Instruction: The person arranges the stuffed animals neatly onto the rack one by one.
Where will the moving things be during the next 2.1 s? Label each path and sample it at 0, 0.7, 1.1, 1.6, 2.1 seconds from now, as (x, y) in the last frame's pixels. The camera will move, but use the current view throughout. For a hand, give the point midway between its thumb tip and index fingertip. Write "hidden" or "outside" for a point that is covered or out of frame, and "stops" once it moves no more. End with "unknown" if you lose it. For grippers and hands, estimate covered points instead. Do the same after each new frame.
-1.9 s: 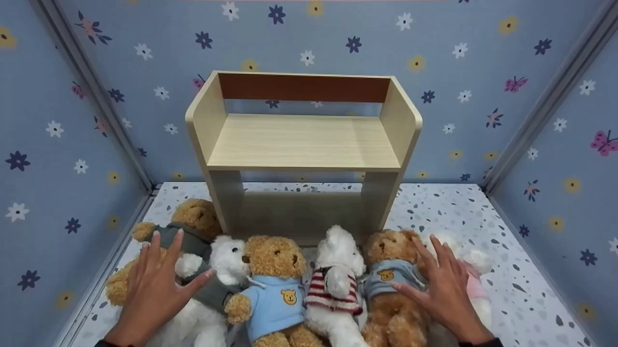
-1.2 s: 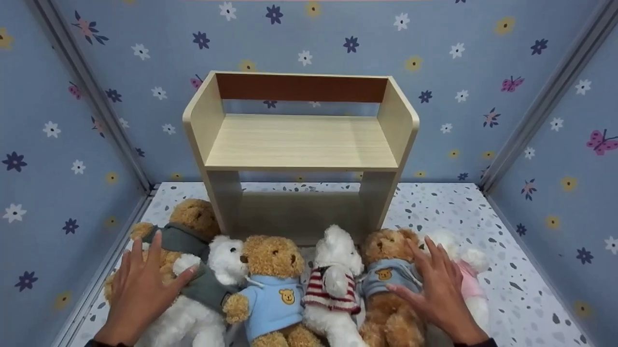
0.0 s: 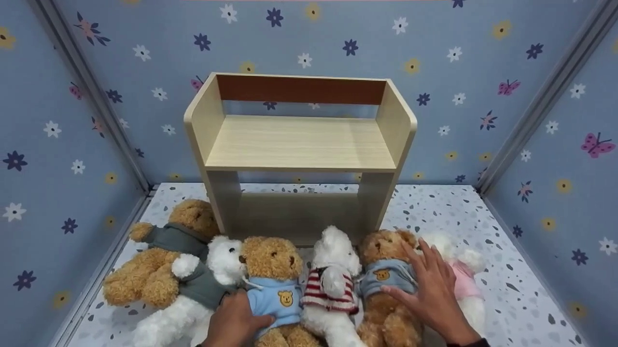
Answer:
golden teddy bear in light blue hoodie: (273, 299) (271, 295) (266, 282) (269, 264) (269, 246)
left hand: (253, 306) (257, 298) (249, 283) (246, 260) (239, 238)
right hand: (385, 259) (388, 262) (381, 262) (384, 278) (387, 283)

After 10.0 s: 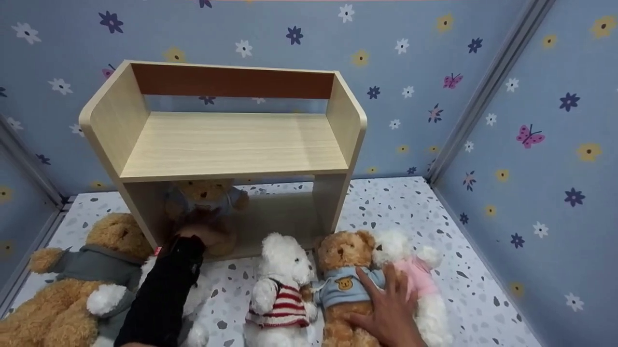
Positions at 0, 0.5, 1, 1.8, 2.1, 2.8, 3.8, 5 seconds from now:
white teddy bear in gray-green sweater: (124, 314) (124, 314) (124, 314) (124, 314) (124, 314) (159, 330) (180, 336) (173, 332)

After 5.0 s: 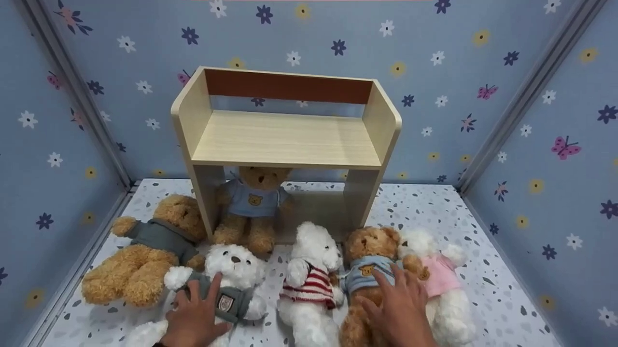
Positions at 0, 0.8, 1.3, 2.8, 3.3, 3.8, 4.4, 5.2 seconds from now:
reddish-brown teddy bear in blue hoodie: (373, 280) (378, 285) (378, 285) (378, 282) (378, 283) (353, 268) (328, 213) (321, 194)
white teddy bear in red striped sweater: (310, 285) (310, 285) (310, 285) hidden (287, 307) stops
right hand: (357, 280) (351, 309) (353, 305) (361, 298) (360, 290) (335, 292) (313, 236) (304, 211)

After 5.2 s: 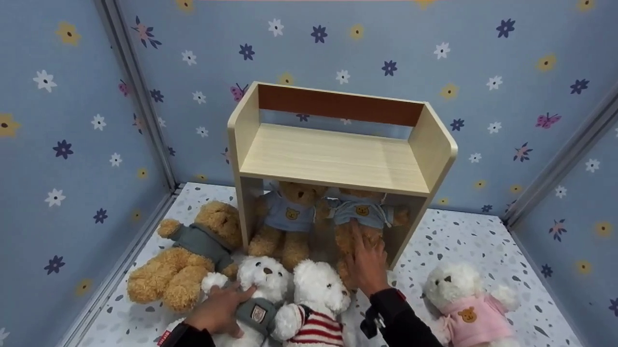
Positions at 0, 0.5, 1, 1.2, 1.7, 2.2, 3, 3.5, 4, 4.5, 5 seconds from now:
reddish-brown teddy bear in blue hoodie: (360, 215) (351, 211) (348, 211) (346, 212) (344, 211) (337, 211) stops
right hand: (342, 231) (336, 226) (331, 226) (329, 226) (326, 223) (316, 223) (311, 222) (313, 223) (317, 226) (315, 228) (317, 221)

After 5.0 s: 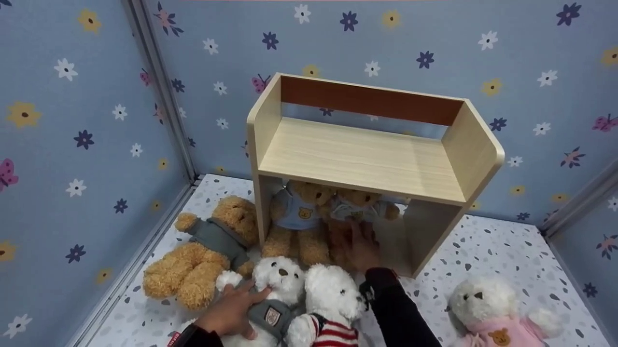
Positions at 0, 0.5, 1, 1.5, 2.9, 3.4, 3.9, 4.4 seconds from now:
white teddy bear in pink shirt: (501, 333) (501, 333) (501, 333) (501, 333) outside outside stops
right hand: (337, 222) (346, 229) (350, 235) (393, 275) outside outside outside outside

